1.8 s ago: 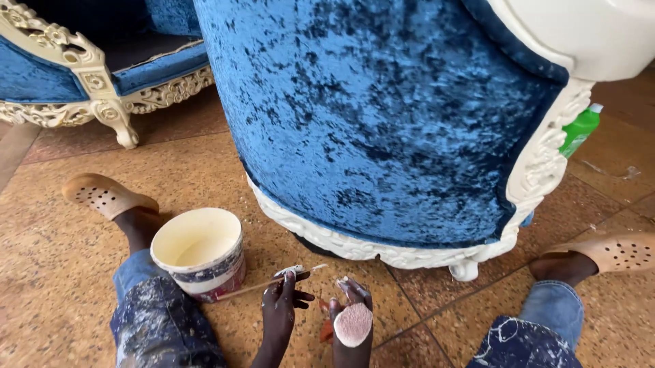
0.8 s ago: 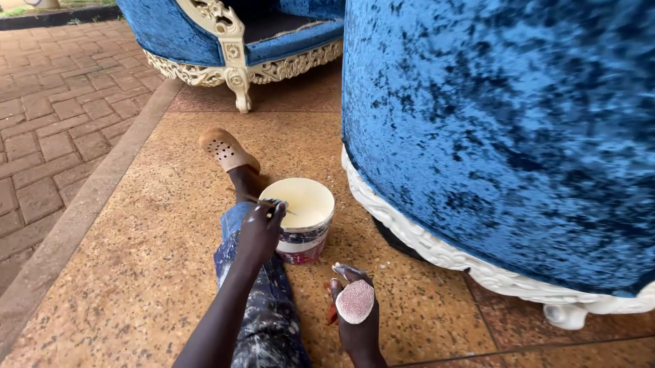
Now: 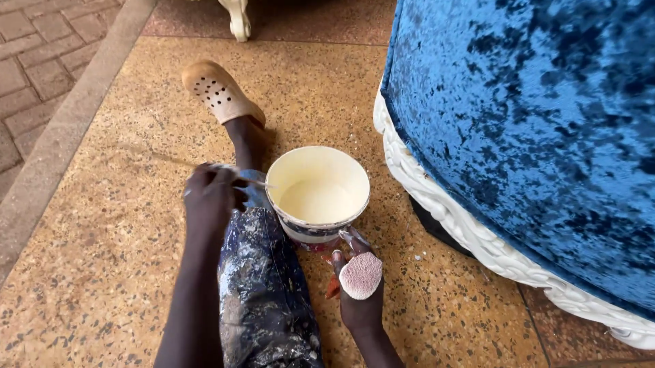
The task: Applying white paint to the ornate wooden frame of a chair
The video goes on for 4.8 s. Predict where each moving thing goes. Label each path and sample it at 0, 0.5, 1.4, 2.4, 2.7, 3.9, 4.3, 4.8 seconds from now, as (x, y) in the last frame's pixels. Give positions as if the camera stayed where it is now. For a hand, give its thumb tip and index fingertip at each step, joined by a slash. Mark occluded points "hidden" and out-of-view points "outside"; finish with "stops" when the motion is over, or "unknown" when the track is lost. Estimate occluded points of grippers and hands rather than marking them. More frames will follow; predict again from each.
thin wooden paint stick: (200, 167) (313, 196) (373, 194) (388, 211) (387, 210) (381, 221) (364, 219) (435, 337)
paint-stained pink and orange cloth pad: (359, 276) (418, 284) (437, 290) (443, 290) (445, 292) (447, 300) (451, 316) (469, 328)
left hand: (231, 171)/(239, 174) (330, 192)/(343, 188) (400, 191)/(412, 194) (405, 200)/(406, 191) (404, 203)/(403, 201) (408, 212)/(414, 209) (390, 215)/(399, 217) (423, 352)/(414, 348)
right hand: (336, 258)/(342, 236) (391, 258)/(403, 237) (412, 262)/(422, 245) (416, 263)/(425, 246) (418, 263)/(430, 245) (419, 271)/(429, 253) (424, 284)/(436, 266) (451, 317)/(444, 300)

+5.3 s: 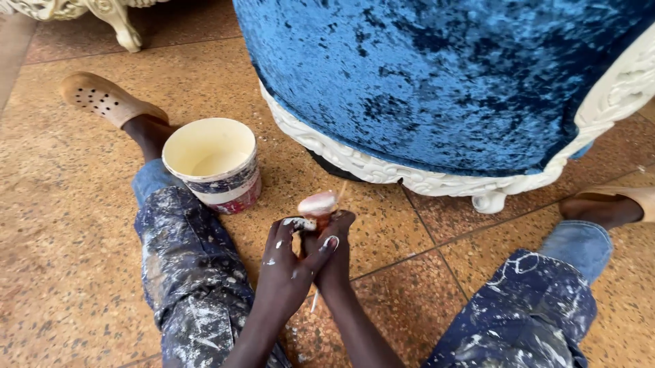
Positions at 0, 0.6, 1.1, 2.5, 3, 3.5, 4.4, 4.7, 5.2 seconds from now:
thin wooden paint stick: (329, 243) (281, 222) (283, 186) (299, 209) (382, 239) (377, 223) (393, 241) (397, 240) (397, 244)
paint-stained pink and orange cloth pad: (318, 206) (206, 177) (195, 157) (233, 194) (311, 158) (324, 165) (347, 173) (293, 139) (291, 142)
left hand: (330, 246)/(309, 233) (194, 178)/(198, 174) (199, 156)/(188, 157) (222, 182)/(235, 180) (308, 158)/(311, 161) (320, 166)/(316, 165) (340, 178)/(338, 174) (294, 144)/(294, 147) (291, 144)/(287, 147)
right hand: (335, 224)/(321, 223) (268, 221)/(278, 213) (275, 182)/(270, 181) (300, 179)/(283, 180) (387, 210)/(371, 207) (371, 213)/(356, 212) (385, 228)/(367, 231) (387, 232)/(369, 234) (389, 233)/(371, 235)

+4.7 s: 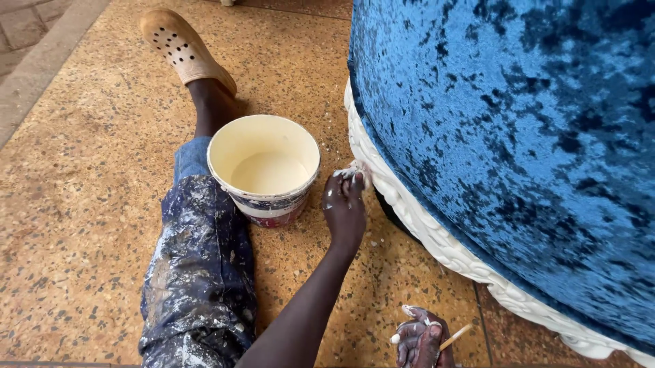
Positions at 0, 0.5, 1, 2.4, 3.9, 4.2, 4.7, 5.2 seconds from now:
thin wooden paint stick: (448, 342) (446, 345) (453, 346) outside (469, 362) (482, 367) outside outside
paint-stained pink and orange cloth pad: (358, 173) (354, 174) (384, 188) (425, 245) (381, 213) (437, 276) (447, 279) (425, 249)
left hand: (358, 180)/(356, 182) (353, 177)/(347, 176) (376, 197)/(378, 190) (415, 251)/(418, 255) (375, 212)/(376, 213) (423, 268)/(429, 269) (442, 281)/(435, 276) (430, 276)/(430, 277)
right hand: (439, 329)/(413, 314) (441, 328)/(413, 312) (446, 332)/(415, 316) outside/(443, 353) (463, 346)/(435, 334) (475, 352)/(448, 339) outside/(479, 361) outside

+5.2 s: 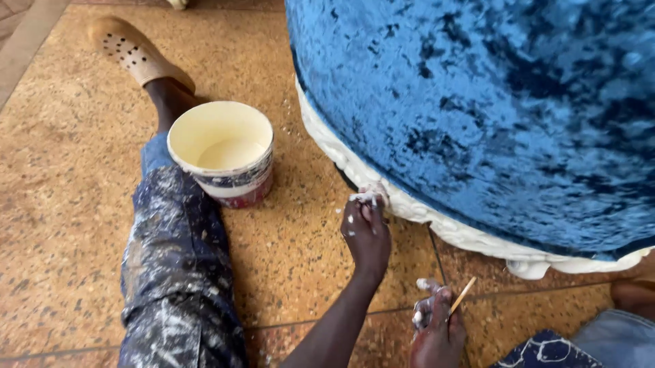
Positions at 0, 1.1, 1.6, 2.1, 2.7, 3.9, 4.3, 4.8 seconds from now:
thin wooden paint stick: (450, 312) (346, 247) (277, 214) (271, 214) (266, 219) (353, 275) (448, 341) (460, 331)
paint-stained pink and orange cloth pad: (372, 194) (219, 163) hidden hidden (234, 140) (259, 206) (403, 237) (443, 241)
left hand: (378, 215)/(379, 216) (221, 167)/(216, 167) (246, 144)/(245, 140) (241, 140)/(241, 137) (235, 128)/(228, 134) (239, 209)/(264, 191) (397, 237)/(397, 237) (449, 249)/(434, 240)
right hand: (446, 298)/(426, 289) (340, 239)/(321, 237) (269, 174)/(266, 172) (265, 170)/(267, 166) (272, 173)/(270, 169) (372, 243)/(352, 232) (481, 315)/(455, 298) (484, 306)/(457, 290)

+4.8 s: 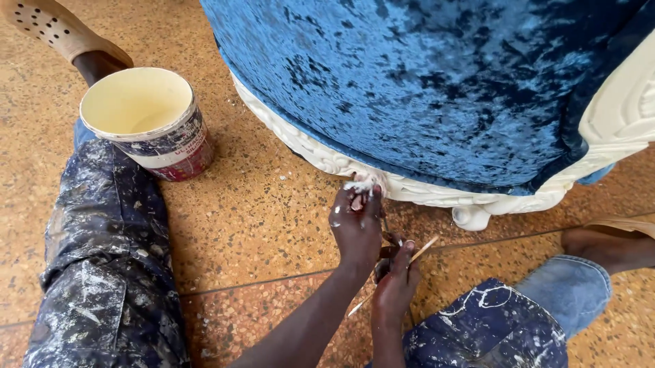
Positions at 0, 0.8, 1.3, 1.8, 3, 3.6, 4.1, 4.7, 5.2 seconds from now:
thin wooden paint stick: (394, 275) (407, 283) (441, 270) (477, 291) (496, 293) (483, 298) (471, 293) (464, 296) (456, 290)
paint-stained pink and orange cloth pad: (367, 185) (328, 166) (418, 201) (434, 204) (490, 209) (411, 208) (346, 198) (391, 206) (415, 209)
left hand: (372, 191)/(361, 186) (331, 170)/(328, 164) (417, 216)/(420, 200) (435, 220)/(436, 203) (481, 224)/(482, 193) (416, 217)/(413, 200) (360, 205)/(355, 202) (377, 213)/(379, 203) (400, 204)/(406, 205)
right hand: (414, 247)/(393, 238) (435, 252)/(407, 240) (469, 247)/(444, 236) (516, 274)/(488, 259) (517, 281)/(487, 262) (526, 283)/(497, 263) (515, 278)/(488, 262) (506, 276)/(482, 264) (487, 272)/(464, 263)

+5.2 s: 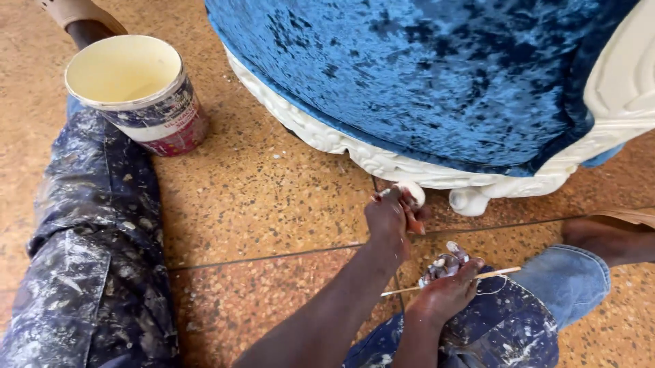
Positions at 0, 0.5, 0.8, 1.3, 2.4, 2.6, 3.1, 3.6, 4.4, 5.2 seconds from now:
thin wooden paint stick: (448, 281) (429, 267) (418, 267) (408, 266) (394, 274) (371, 269) (340, 246) (338, 251) (334, 244) (331, 229)
paint-stained pink and orange cloth pad: (410, 196) (365, 180) (353, 169) (367, 171) (287, 137) (267, 126) (257, 108) (272, 114) (250, 80) (262, 107)
left hand: (395, 191)/(402, 191) (358, 175)/(358, 182) (358, 169)/(343, 163) (365, 188)/(361, 167) (294, 137)/(291, 140) (273, 133)/(270, 133) (268, 115)/(267, 116) (273, 112)/(275, 113) (251, 94)/(245, 71) (256, 100)/(260, 103)
right hand: (482, 264)/(459, 254) (458, 249)/(441, 243) (452, 238)/(427, 229) (441, 238)/(417, 227) (416, 237)/(389, 230) (387, 228)/(360, 228) (353, 207)/(332, 210) (350, 214)/(327, 216) (346, 208)/(324, 212) (335, 198)/(314, 206)

